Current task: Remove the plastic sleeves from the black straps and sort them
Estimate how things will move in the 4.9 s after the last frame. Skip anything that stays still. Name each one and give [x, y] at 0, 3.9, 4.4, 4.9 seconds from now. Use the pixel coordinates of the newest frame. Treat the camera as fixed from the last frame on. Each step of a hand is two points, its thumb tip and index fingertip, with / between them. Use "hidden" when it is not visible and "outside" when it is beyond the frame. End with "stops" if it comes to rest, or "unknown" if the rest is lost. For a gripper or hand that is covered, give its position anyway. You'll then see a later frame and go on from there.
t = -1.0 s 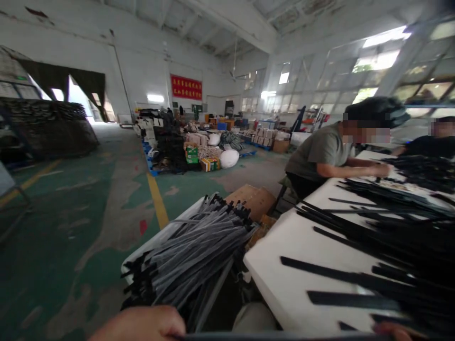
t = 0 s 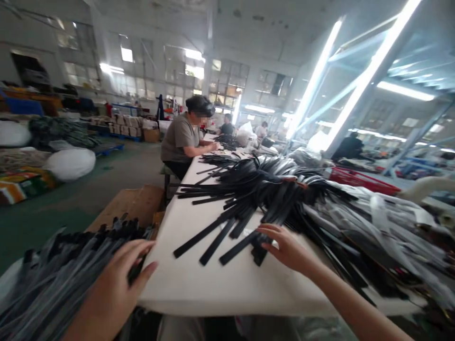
black smartphone: hidden [368, 232] [384, 209] [404, 179]
right hand: [264, 244]/[257, 232] [385, 243]/[383, 245] unknown

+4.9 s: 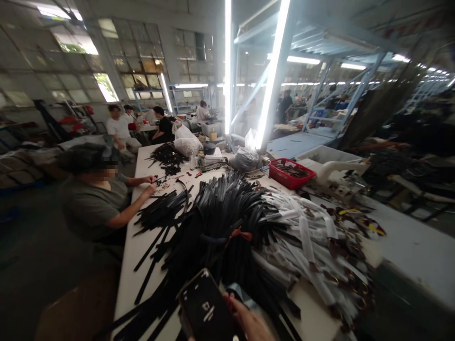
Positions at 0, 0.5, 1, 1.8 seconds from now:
black smartphone: [321, 316] outside outside outside

